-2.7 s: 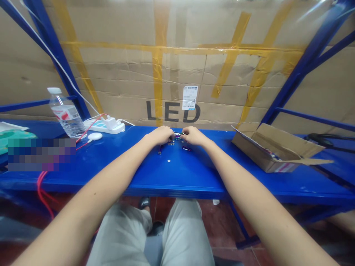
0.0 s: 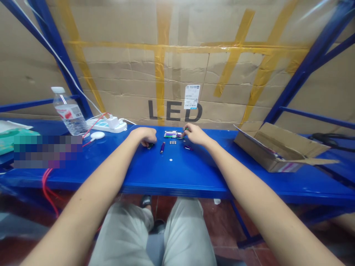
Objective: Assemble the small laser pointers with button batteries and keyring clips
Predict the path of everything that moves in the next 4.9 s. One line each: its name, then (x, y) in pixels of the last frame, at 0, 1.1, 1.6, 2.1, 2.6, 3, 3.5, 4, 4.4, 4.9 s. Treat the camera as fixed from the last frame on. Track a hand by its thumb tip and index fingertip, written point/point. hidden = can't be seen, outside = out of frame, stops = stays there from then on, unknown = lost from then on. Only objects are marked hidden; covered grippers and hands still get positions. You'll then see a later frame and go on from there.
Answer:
green laser pointer barrel: (150, 146) (160, 148) stops
green end cap with keyring clip: (186, 132) (185, 133) (185, 133) (181, 130) (180, 127) (180, 125) (181, 129) (186, 132) (188, 140) (188, 141)
left hand: (154, 145)/(154, 143) (160, 147)/(163, 147) (159, 146)/(162, 147) (176, 130)/(178, 128) (177, 127)/(177, 127) (176, 124)/(175, 125) (178, 129)/(180, 130) (161, 130)/(163, 129) (160, 139)/(160, 138) (158, 141)/(161, 143)
right hand: (186, 131)/(183, 130) (186, 132)/(182, 131) (185, 133)/(182, 132) (181, 131)/(183, 130) (177, 127)/(184, 124) (179, 125)/(183, 124) (180, 132)/(180, 133) (184, 133)/(184, 134) (189, 138)/(189, 140) (189, 140)/(189, 141)

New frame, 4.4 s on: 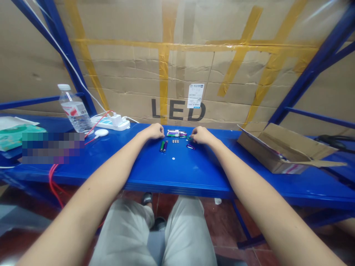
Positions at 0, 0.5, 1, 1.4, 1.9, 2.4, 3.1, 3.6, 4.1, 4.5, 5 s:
green laser pointer barrel: (174, 136) (174, 136) (174, 136) (174, 136) (174, 136) (174, 136) (174, 136) (174, 135) (176, 134) (177, 133) (181, 125)
green end cap with keyring clip: hidden hidden hidden hidden hidden hidden hidden hidden hidden (183, 133) (187, 127)
left hand: (163, 138)/(163, 137) (161, 140)/(163, 142) (161, 140)/(164, 142) (162, 139)/(163, 139) (163, 141)/(165, 140) (163, 140)/(165, 139) (171, 132)/(174, 133) (171, 133)/(174, 134) unknown
right hand: (192, 137)/(191, 139) (191, 139)/(192, 140) (191, 139)/(192, 140) (192, 140)/(193, 140) (191, 141)/(192, 141) (191, 140)/(190, 140) (195, 145)/(190, 144) (191, 142)/(191, 143) (191, 134)/(189, 135) (190, 132)/(187, 132) (183, 130)/(187, 131)

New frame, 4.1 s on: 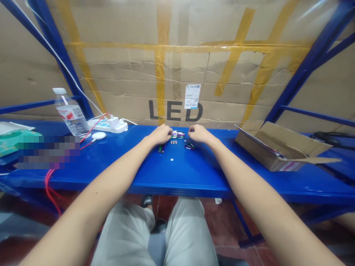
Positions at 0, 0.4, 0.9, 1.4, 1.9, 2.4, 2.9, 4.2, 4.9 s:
green laser pointer barrel: (173, 135) (175, 134) (178, 126) (179, 132) (175, 131) (175, 136) (169, 136) (169, 136) (153, 145)
green end cap with keyring clip: hidden (181, 134) (185, 127) (184, 129) (186, 126) (187, 127) (187, 130) (181, 133) (186, 128)
right hand: (189, 135)/(188, 136) (188, 132)/(185, 132) (181, 131)/(185, 132) (183, 131)/(183, 134) (185, 127)/(185, 130) (185, 129)/(187, 132) (185, 131)/(186, 134) (179, 134)/(179, 137) (184, 129)/(184, 131)

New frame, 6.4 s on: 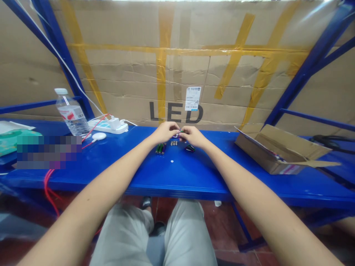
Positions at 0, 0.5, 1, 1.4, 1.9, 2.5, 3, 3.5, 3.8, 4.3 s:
green end cap with keyring clip: (181, 132) (180, 130) (182, 129) (182, 130) (190, 132) (194, 138) (194, 139) (193, 143) stops
left hand: (178, 131)/(179, 131) (177, 128)/(175, 128) (178, 130)/(176, 129) (180, 132)/(179, 131) (160, 135)/(162, 134) (157, 142)/(160, 143) (158, 142)/(160, 144) (158, 136)/(160, 137) (167, 134)/(172, 135) (165, 135)/(172, 136)
right hand: (179, 134)/(180, 136) (178, 133)/(174, 134) (181, 131)/(177, 135) (181, 131)/(179, 134) (189, 134)/(188, 134) (193, 139)/(193, 139) (193, 140)/(193, 139) (194, 143)/(195, 141) (196, 141)/(190, 140) (196, 145)/(192, 145)

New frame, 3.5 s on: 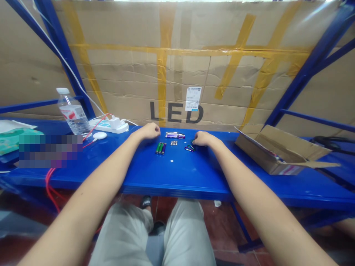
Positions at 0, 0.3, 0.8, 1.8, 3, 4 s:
purple laser pointer barrel: (172, 137) (172, 137) (172, 137) (173, 137) (179, 135) (179, 135)
left hand: (158, 135)/(160, 137) (167, 133)/(172, 135) (166, 135)/(172, 136) (169, 136)/(173, 136) (181, 134)/(182, 136) (180, 132)/(178, 138)
right hand: (194, 143)/(195, 141) (196, 141)/(190, 140) (196, 145)/(192, 144) (193, 138)/(191, 138) (180, 137)/(184, 138) (183, 135)/(183, 137)

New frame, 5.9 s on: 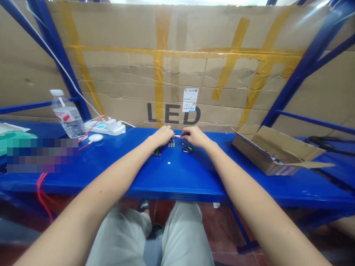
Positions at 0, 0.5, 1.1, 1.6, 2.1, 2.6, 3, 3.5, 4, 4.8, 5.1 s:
purple laser pointer barrel: (172, 137) (167, 138) (166, 139) (167, 139) (167, 140) (167, 140) (167, 139) (149, 134) (149, 148) (151, 150) (152, 151)
purple end cap with keyring clip: (185, 134) (185, 134) (180, 137) (179, 138) (179, 138) (179, 138) (179, 138) (183, 134) stops
left hand: (169, 138)/(171, 141) (165, 137)/(171, 138) (165, 139)/(170, 141) (166, 139)/(172, 142) (166, 139)/(172, 142) (166, 140)/(172, 142) (166, 140)/(172, 143) (149, 137)/(151, 137) (151, 147)/(151, 147) (153, 149)/(155, 149) (151, 144)/(153, 145)
right hand: (184, 137)/(181, 137) (184, 137)/(182, 137) (179, 138)/(177, 140) (178, 139)/(176, 141) (177, 139)/(176, 141) (177, 139)/(176, 142) (177, 139)/(176, 142) (181, 135)/(180, 138) stops

